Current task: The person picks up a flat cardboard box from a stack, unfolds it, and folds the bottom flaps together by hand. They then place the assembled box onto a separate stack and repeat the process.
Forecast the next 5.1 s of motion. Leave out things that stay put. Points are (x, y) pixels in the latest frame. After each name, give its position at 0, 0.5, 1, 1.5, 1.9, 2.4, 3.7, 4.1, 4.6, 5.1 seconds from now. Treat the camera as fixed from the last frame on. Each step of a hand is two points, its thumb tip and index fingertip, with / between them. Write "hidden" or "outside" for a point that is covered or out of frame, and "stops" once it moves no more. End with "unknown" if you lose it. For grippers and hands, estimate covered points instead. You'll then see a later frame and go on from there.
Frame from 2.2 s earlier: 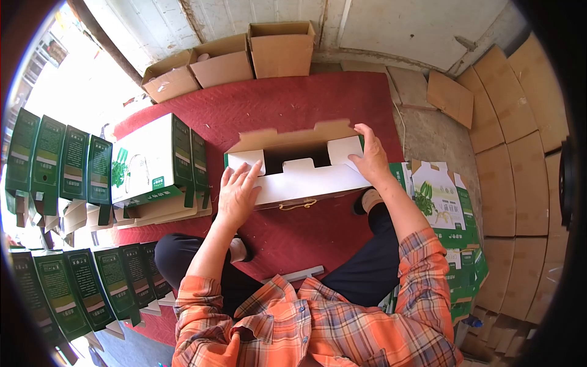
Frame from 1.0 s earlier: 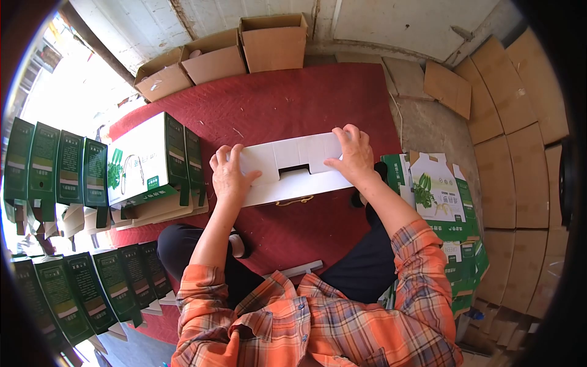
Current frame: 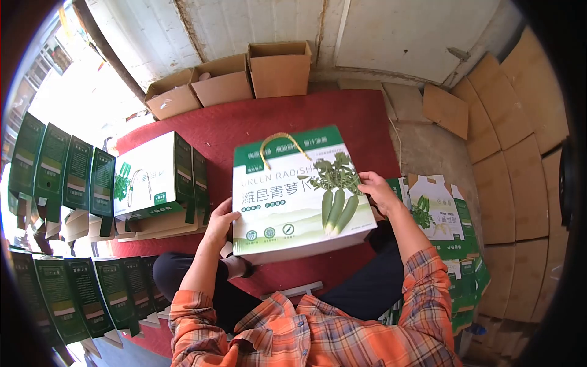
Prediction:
green and white radish gift box: (301, 195) (288, 200) (285, 190) (286, 191) (288, 193) (288, 194) (290, 193) (288, 194) (288, 194) (252, 146)
left hand: (239, 208)/(239, 195) (233, 209)/(236, 210) (225, 189)/(217, 178) (227, 196)/(228, 173) (246, 207)/(236, 174) (253, 216)/(244, 198) (269, 220)/(266, 193) (267, 219)/(267, 188) (276, 217)/(276, 190) (247, 175)/(227, 164)
right hand: (359, 178)/(355, 175) (351, 192)/(347, 196) (346, 172)/(349, 170) (338, 174)/(342, 153) (334, 183)/(334, 169) (329, 183)/(332, 172) (323, 202)/(312, 186) (320, 207)/(307, 180) (321, 211)/(305, 178) (334, 182)/(333, 159)

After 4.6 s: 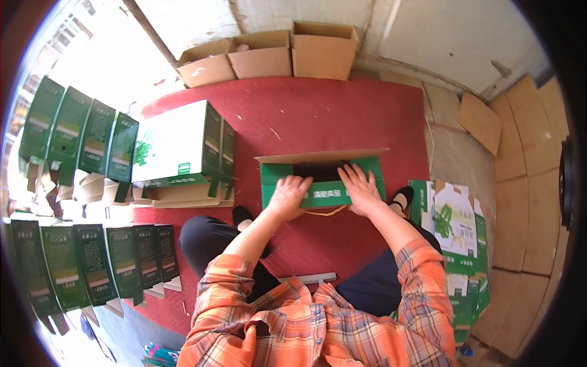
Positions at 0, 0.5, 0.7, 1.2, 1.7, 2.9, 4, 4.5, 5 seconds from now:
green and white radish gift box: (321, 181) (296, 125) (236, 89) (159, 131) stops
green and white radish gift box: (459, 228) (459, 228) (459, 228) (459, 228) (459, 228) (468, 235) (487, 223) (474, 146) (354, 138)
left hand: (306, 203)/(311, 175) (284, 156)/(263, 141) (217, 124)/(215, 121) (147, 150)/(153, 146) (143, 153)/(151, 148) (282, 168)/(284, 152) (306, 202)/(308, 184) (300, 176)/(295, 154) (232, 139)/(228, 127)
right hand: (352, 203)/(341, 168) (375, 179)/(378, 154) (370, 183)/(369, 163) (362, 190)/(361, 172) (358, 191)/(357, 173) (451, 207)/(458, 201) (493, 234)/(494, 234) (545, 195)/(541, 178) (450, 168)/(450, 156)

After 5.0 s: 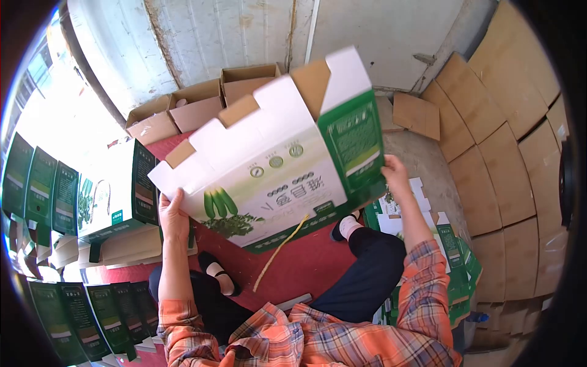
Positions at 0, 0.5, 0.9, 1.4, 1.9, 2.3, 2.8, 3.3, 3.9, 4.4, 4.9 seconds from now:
green and white radish gift box: (275, 165) (272, 185) (267, 198) (263, 203) (264, 197) (264, 200) (262, 203) (264, 201) (255, 200) (261, 204) (266, 209)
left hand: (179, 187)/(174, 178) (195, 205)/(189, 195) (208, 217)/(209, 205) (213, 217)/(210, 207) (186, 197)/(175, 176) (199, 235)/(187, 196) (201, 216)/(181, 188) (198, 212)/(191, 186) (209, 214)/(186, 186) (223, 223)/(223, 200) (223, 223)/(226, 205)
right hand: (380, 165)/(378, 155) (328, 151)/(368, 135) (322, 168)/(347, 143) (323, 179)/(334, 146) (329, 191)/(327, 170) (330, 185)/(329, 167) (332, 190)/(326, 168) (327, 183)/(324, 164) (323, 188)/(310, 166) (313, 191)/(307, 177) (315, 190)/(305, 166)

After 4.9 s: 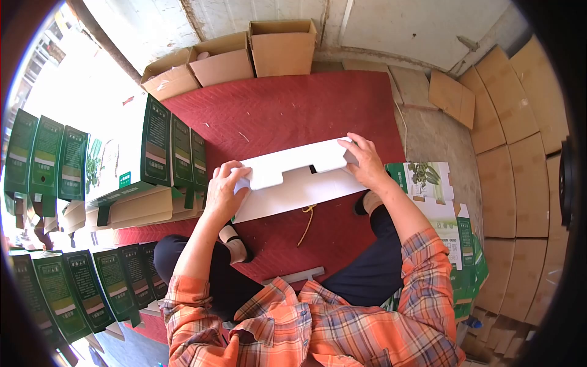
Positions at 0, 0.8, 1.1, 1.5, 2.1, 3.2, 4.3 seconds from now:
green and white radish gift box: (295, 178) (294, 186) (295, 188) (301, 210) (293, 158) (292, 195) (293, 212)
left hand: (243, 189)/(248, 169) (262, 192)/(255, 164) (257, 180)/(249, 163) (235, 187)/(247, 195) (220, 174)/(229, 174) (240, 202)/(230, 188) (248, 209)/(237, 183)
right hand: (350, 161)/(342, 133) (330, 176)/(334, 143) (333, 158)/(337, 138) (356, 158)/(350, 173) (371, 153)/(364, 158) (360, 200)/(357, 202) (298, 188)/(293, 178)

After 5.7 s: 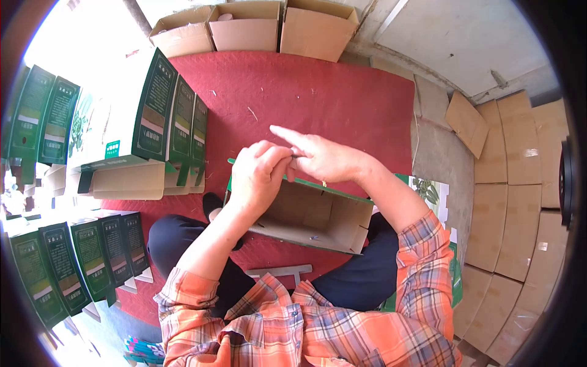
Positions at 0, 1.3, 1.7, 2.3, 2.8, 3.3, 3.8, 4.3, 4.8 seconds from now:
green and white radish gift box: (303, 209) (294, 209) (294, 210) (298, 209) (298, 209) (306, 188) (302, 194) (299, 194) (296, 194)
left hand: (285, 156)/(286, 149) (275, 172)/(279, 175) (277, 174)/(278, 177) (303, 213)/(297, 210) (327, 206)/(320, 207) (280, 178)/(273, 174) (245, 190)/(242, 180) (248, 228)/(242, 181) (258, 198)/(261, 177)
right hand: (298, 160)/(274, 129) (279, 170)/(278, 169) (279, 173)/(275, 170) (339, 195)/(340, 177) (357, 197)/(349, 189) (353, 160)/(349, 150) (365, 184)/(361, 179) (353, 190)/(355, 179) (351, 192)/(351, 185)

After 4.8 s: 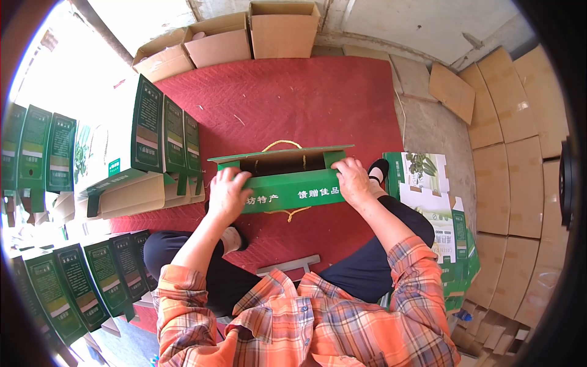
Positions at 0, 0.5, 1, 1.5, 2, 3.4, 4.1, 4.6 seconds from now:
green and white radish gift box: (283, 181) (284, 180) (283, 181) (283, 179) (269, 105) (86, 131) (89, 135) (89, 135)
left hand: (249, 191)/(248, 171) (259, 208)/(263, 177) (259, 207)/(262, 175) (257, 209)/(264, 174) (254, 150)/(225, 129) (68, 163)/(75, 158) (215, 132)/(195, 118) (205, 150)/(185, 141)
right hand: (337, 172)/(336, 165) (328, 200)/(322, 170) (327, 200)/(320, 166) (324, 203)/(318, 164) (361, 173)/(363, 150) (341, 188)/(338, 170) (331, 190)/(325, 168) (317, 183)/(309, 162)

